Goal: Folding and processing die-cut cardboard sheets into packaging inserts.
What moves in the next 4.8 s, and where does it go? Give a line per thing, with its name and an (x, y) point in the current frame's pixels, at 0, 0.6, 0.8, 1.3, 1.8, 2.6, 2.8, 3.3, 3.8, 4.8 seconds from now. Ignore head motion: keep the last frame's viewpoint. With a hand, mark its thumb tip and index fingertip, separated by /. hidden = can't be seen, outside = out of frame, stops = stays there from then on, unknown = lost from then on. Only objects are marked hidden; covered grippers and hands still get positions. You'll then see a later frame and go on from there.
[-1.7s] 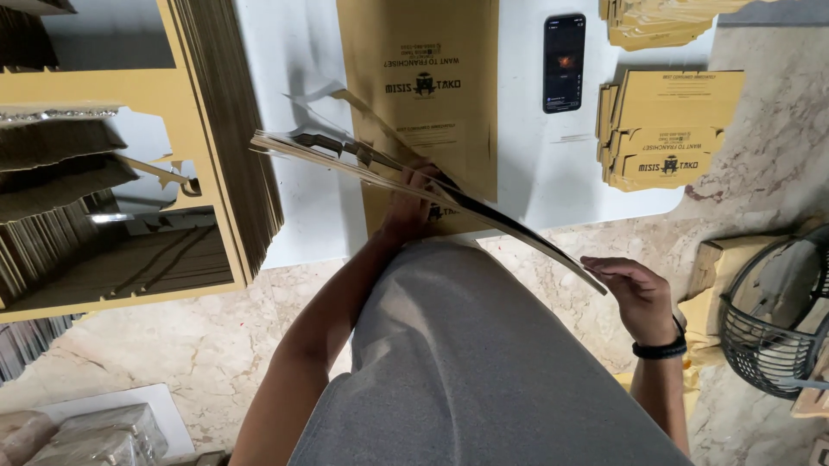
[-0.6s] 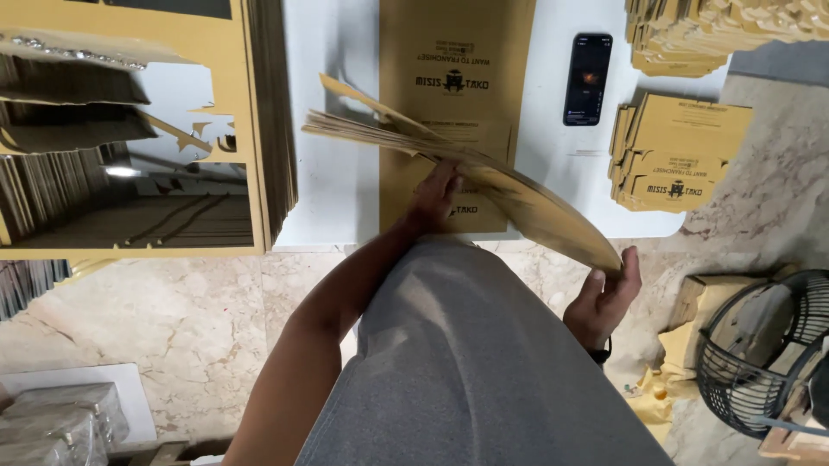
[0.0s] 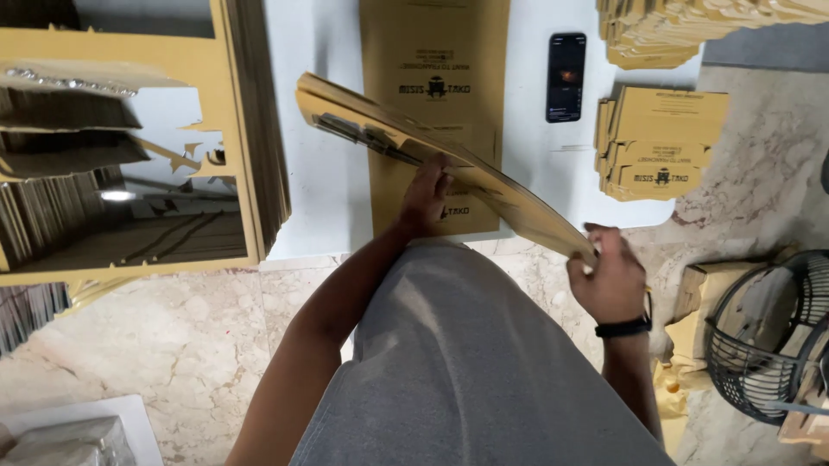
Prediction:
bundle of die-cut cardboard frames: (453, 166) (489, 105) (482, 84) (434, 129) (436, 127) (438, 121) (435, 123) (439, 120) (444, 129) (438, 121)
left hand: (451, 171)/(450, 161) (453, 127)/(442, 121) (442, 106)/(433, 96) (368, 155)/(364, 164) (388, 143)/(379, 150) (383, 154)/(372, 157) (379, 154)/(370, 155) (395, 148)/(377, 158) (391, 167)/(383, 163) (372, 179)/(363, 174)
right hand: (574, 255)/(589, 238) (598, 217)/(599, 217) (558, 202)/(554, 194) (482, 208)/(483, 202) (482, 207)/(483, 205) (399, 146)/(409, 163) (398, 147)/(406, 163) (400, 145)/(411, 164) (404, 168)/(412, 175) (394, 160)/(423, 168)

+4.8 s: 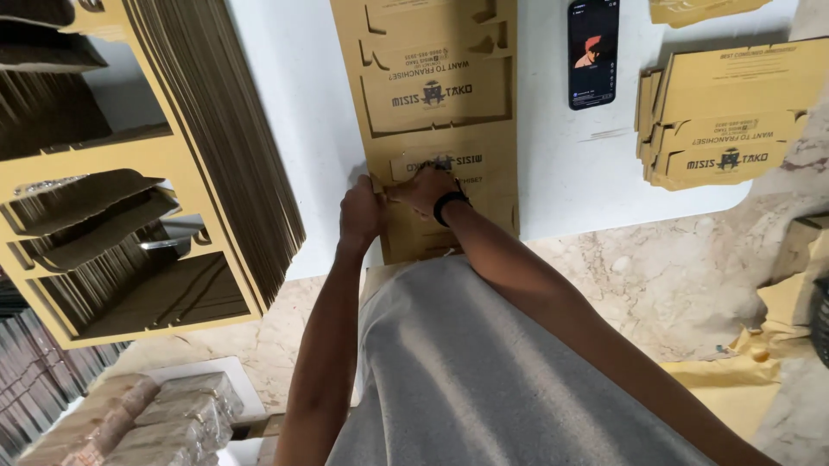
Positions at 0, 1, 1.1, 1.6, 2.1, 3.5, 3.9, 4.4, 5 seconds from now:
left hand: (381, 197)/(370, 193) (385, 216)/(376, 213) (381, 215)/(376, 211) (399, 212)/(382, 208) (415, 196)/(403, 195) (374, 195)/(350, 189) (397, 239)/(381, 244) (378, 266)/(397, 258) (374, 267)/(392, 258)
right hand: (387, 194)/(415, 204) (402, 234)/(428, 235) (404, 232)/(427, 236) (412, 222)/(428, 232) (419, 218)/(433, 228) (436, 176)/(441, 197) (449, 217)/(456, 227) (427, 254)/(452, 253) (434, 244)/(453, 243)

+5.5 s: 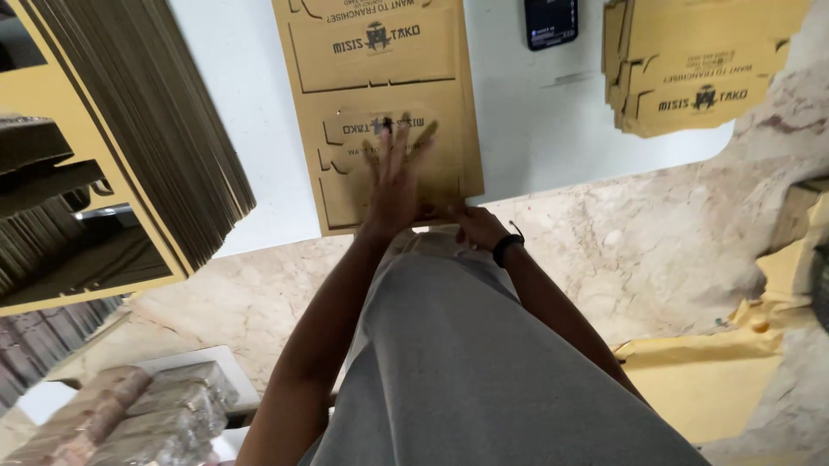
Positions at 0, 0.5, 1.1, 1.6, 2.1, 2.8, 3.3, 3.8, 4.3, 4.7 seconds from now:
left hand: (410, 164)/(432, 136) (425, 202)/(429, 127) (436, 114)/(356, 76) (433, 112)/(347, 76) (411, 114)/(344, 81) (435, 144)/(360, 85) (438, 131)/(362, 86) (440, 131)/(362, 83) (419, 120)/(357, 83) (416, 126)/(357, 85)
right hand: (449, 216)/(454, 228) (450, 205)/(451, 231) (437, 139)/(458, 131) (447, 122)/(453, 120) (427, 135)/(430, 138) (455, 148)/(458, 142) (446, 151)/(448, 148) (441, 161)/(459, 164) (443, 169)/(445, 164) (435, 157)/(445, 156)

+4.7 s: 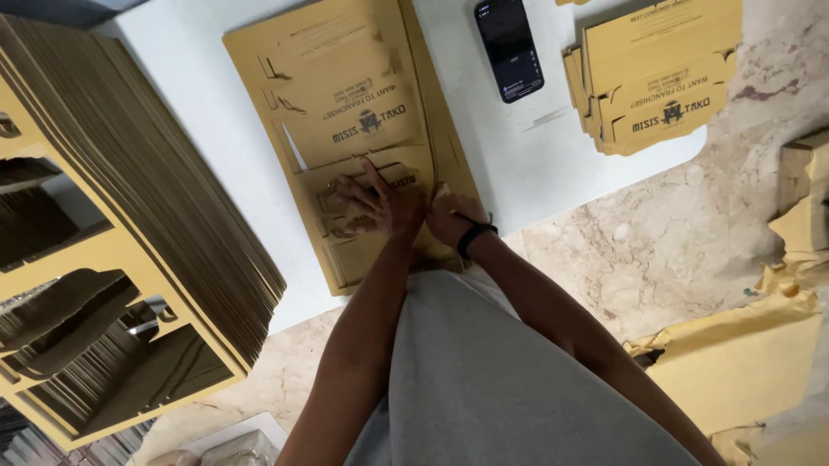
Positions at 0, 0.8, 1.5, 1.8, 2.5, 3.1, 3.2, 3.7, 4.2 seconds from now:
bundle of die-cut cardboard frames: (370, 158) (376, 159) (371, 161) (372, 161) (380, 165) (367, 157) (366, 155) (386, 158) (414, 203)
left hand: (418, 183)/(359, 161) (420, 198)/(365, 161) (424, 177)/(355, 164) (424, 180)/(355, 165) (348, 192)/(304, 147) (326, 200)/(291, 162) (318, 201)/(287, 150) (329, 209)/(312, 167) (363, 264)/(369, 220)
right hand: (440, 206)/(449, 203) (448, 193)/(445, 216) (430, 177)/(435, 190) (433, 180)/(429, 190) (434, 175)/(428, 193) (451, 171)/(438, 181) (454, 166)/(438, 172) (471, 164)/(451, 173) (468, 193)/(498, 119)

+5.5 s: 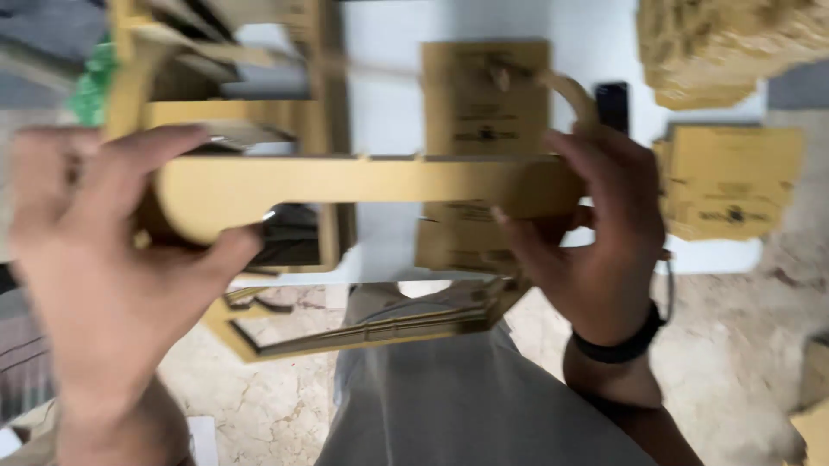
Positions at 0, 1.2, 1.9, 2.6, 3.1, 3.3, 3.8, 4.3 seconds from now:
bundle of die-cut cardboard frames: (363, 179) (253, 111) (244, 106) (255, 113) (241, 115) stops
bunch of printed cardboard cutouts: (466, 236) (466, 236) (466, 236) (466, 236) (466, 236) (466, 236) (479, 219) (510, 220)
left hand: (225, 215)/(188, 127) (203, 138)/(197, 105) (171, 137)/(175, 113) (175, 141)/(173, 114) (163, 125)/(93, 28) (227, 208)/(185, 160) (438, 249)/(412, 226) (485, 226)/(480, 223)
right hand: (507, 204)/(557, 140) (313, 140)/(331, 100) outside outside (466, 121)/(480, 108) (538, 242)/(553, 236) (524, 257)/(534, 247) (535, 257)/(545, 243)

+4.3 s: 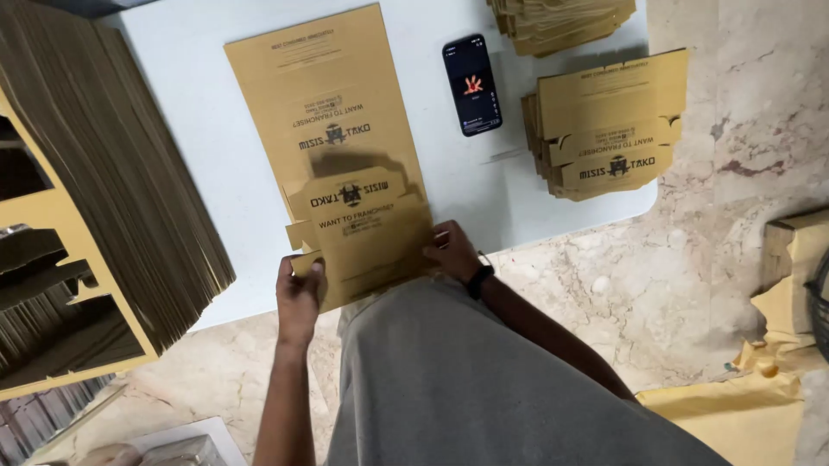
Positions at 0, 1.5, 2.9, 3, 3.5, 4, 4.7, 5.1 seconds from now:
bunch of printed cardboard cutouts: (363, 236) (619, 119) stops
stack of long printed cardboard sheets: (338, 153) (347, 154) (357, 177) (359, 173) (357, 173) (351, 178) stops
left hand: (322, 259)/(316, 257) (334, 261)/(309, 262) (345, 279)/(341, 280) (355, 277)/(346, 284) (360, 287)/(348, 284) (347, 276)/(340, 288) (341, 271)/(333, 274) (346, 272)/(334, 273)
right hand: (422, 248)/(434, 229) (649, 167)/(624, 191) (428, 256)/(424, 220) (394, 257)/(393, 245) (351, 289)/(364, 287) (352, 283)/(369, 283) (322, 282)/(352, 290) (333, 277)/(356, 285)

